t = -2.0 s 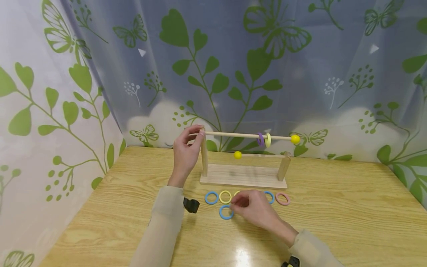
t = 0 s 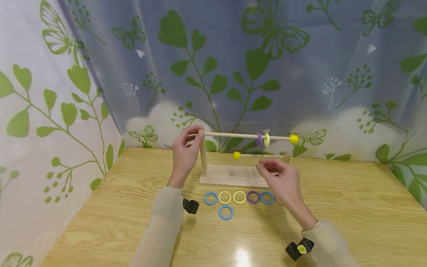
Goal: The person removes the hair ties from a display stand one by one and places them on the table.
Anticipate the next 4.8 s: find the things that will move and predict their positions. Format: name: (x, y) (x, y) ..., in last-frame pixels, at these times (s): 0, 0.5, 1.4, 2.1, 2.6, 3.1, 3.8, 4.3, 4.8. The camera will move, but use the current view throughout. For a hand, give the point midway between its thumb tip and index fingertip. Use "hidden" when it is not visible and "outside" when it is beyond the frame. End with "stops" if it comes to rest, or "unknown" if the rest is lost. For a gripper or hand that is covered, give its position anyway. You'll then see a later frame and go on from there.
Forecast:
yellow hair tie: (267, 140) (267, 140) (267, 140) (270, 139) (274, 138) (279, 138) (287, 138) (292, 138) (299, 139)
right hand: (256, 163) (262, 155) (264, 146) (267, 144) (272, 142) (277, 142) (284, 142) (289, 142) (295, 144)

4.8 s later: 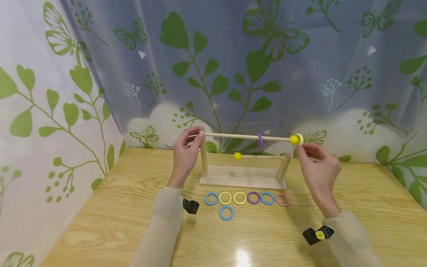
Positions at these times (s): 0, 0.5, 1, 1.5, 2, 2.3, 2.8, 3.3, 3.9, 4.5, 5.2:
yellow hair tie: (299, 140) (302, 144) (302, 151) (294, 159) (284, 168) (279, 173) (271, 181) (263, 188) (256, 197) (250, 203) (245, 211)
right hand: (295, 144) (299, 149) (301, 154) (295, 161) (286, 168) (281, 171) (273, 177) (266, 184) (259, 190) (252, 196) (248, 203)

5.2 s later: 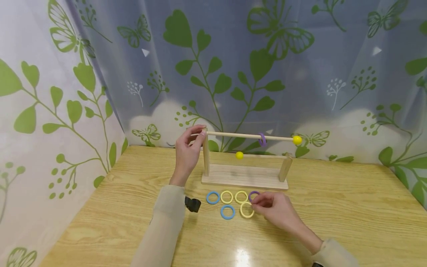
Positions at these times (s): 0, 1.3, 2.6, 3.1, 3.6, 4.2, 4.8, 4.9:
right hand: (250, 202) (252, 196) (264, 159) (265, 152) (261, 147) (260, 145) (265, 143) (266, 143)

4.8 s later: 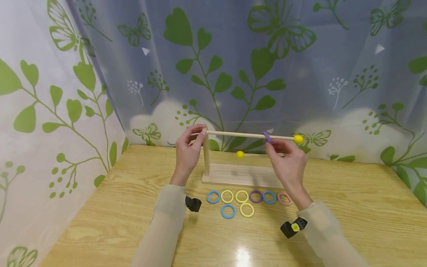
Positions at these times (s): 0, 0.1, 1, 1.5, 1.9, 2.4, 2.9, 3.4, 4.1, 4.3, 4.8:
purple hair tie: (268, 138) (268, 138) (281, 139) (288, 138) (293, 138) (298, 139) (302, 139) (306, 139) (305, 155) (303, 159) (297, 167)
right hand: (265, 143) (267, 142) (278, 142) (285, 142) (289, 142) (293, 141) (298, 141) (303, 144) (302, 157) (300, 161) (297, 168)

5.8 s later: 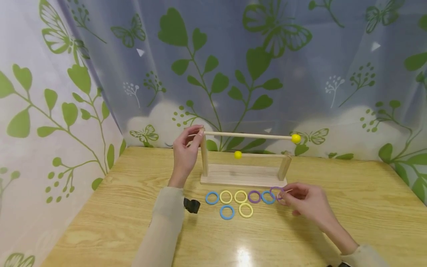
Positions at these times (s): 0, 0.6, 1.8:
purple hair tie: (278, 193) (270, 208) (264, 211)
right hand: (277, 189) (270, 202) (264, 205)

